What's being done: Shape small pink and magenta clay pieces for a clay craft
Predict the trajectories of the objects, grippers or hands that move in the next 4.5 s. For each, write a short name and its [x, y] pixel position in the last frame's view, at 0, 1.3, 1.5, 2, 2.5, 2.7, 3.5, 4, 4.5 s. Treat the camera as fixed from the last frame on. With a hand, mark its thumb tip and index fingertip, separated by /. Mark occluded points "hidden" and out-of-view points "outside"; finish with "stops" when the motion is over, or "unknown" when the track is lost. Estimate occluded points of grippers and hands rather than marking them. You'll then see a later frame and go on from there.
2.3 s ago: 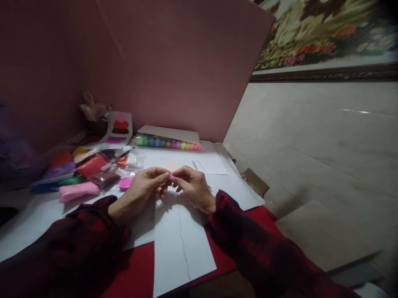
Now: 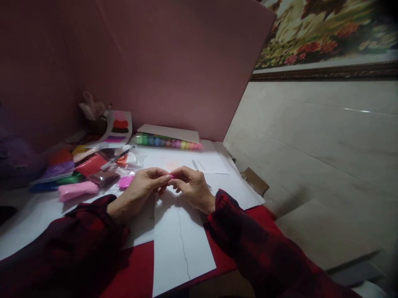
right hand: [169, 181]/[169, 179] [170, 177]/[173, 178] [174, 172]/[178, 172] [170, 177]/[171, 176] [169, 178]/[171, 179] [169, 178]/[171, 177] [173, 171]/[178, 173] [168, 179]/[169, 175] [169, 178]/[169, 177]

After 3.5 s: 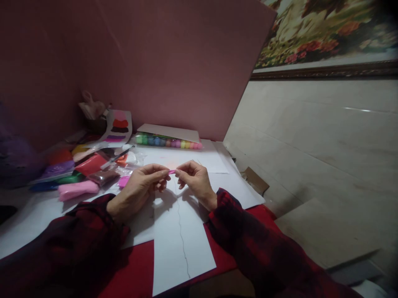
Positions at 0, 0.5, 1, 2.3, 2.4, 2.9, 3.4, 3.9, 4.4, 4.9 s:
right hand: [173, 170]/[178, 172] [168, 178]/[169, 174] [169, 178]/[169, 176] [174, 170]/[178, 172] [174, 171]/[177, 173] [168, 178]/[170, 175] [170, 178]/[171, 178] [169, 178]/[172, 179] [170, 175]/[176, 177] [175, 170]/[179, 173]

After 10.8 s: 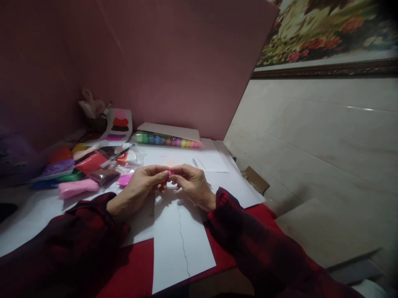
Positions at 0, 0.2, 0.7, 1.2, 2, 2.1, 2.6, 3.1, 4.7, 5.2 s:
small magenta clay piece: [170, 174] [171, 175] [171, 176] [170, 173] [171, 174] [172, 174] [170, 175] [171, 174] [179, 168] [180, 167]
right hand: [170, 176]/[168, 172] [169, 178]/[167, 174] [170, 177]/[169, 176] [170, 176]/[171, 177] [169, 178]/[169, 171] [169, 178]/[170, 173] [171, 177]/[169, 176] [170, 177]/[171, 173] [177, 168]/[178, 170] [178, 168]/[178, 170]

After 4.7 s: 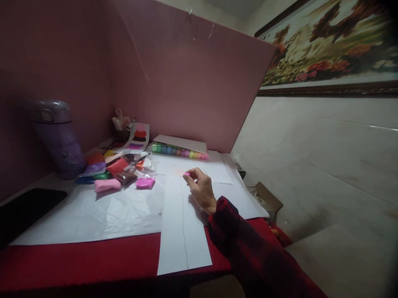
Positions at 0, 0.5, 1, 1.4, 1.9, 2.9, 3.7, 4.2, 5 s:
small magenta clay piece: [187, 175] [187, 174] [184, 178] [181, 181] [181, 184] [178, 182] [178, 177] [179, 181] [178, 177]
right hand: [185, 175]/[186, 177] [186, 174]/[186, 177] [188, 173]/[186, 177] [181, 181]/[180, 180] [181, 185]/[180, 185] [178, 184]/[179, 184] [182, 177]/[184, 178] [177, 184]/[178, 180] [182, 176]/[184, 179]

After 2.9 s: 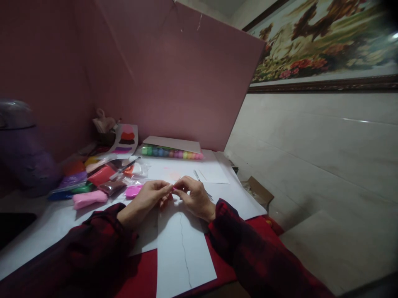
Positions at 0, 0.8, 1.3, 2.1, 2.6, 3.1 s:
left hand: [178, 186]/[172, 193] [171, 180]/[167, 182] [177, 185]/[174, 192] [172, 183]/[169, 183] [175, 185]/[174, 184] [176, 186]/[175, 187]
right hand: [173, 190]/[175, 191] [177, 183]/[179, 184] [172, 191]/[173, 186] [177, 182]/[179, 184] [171, 189]/[173, 186] [173, 188]/[174, 187]

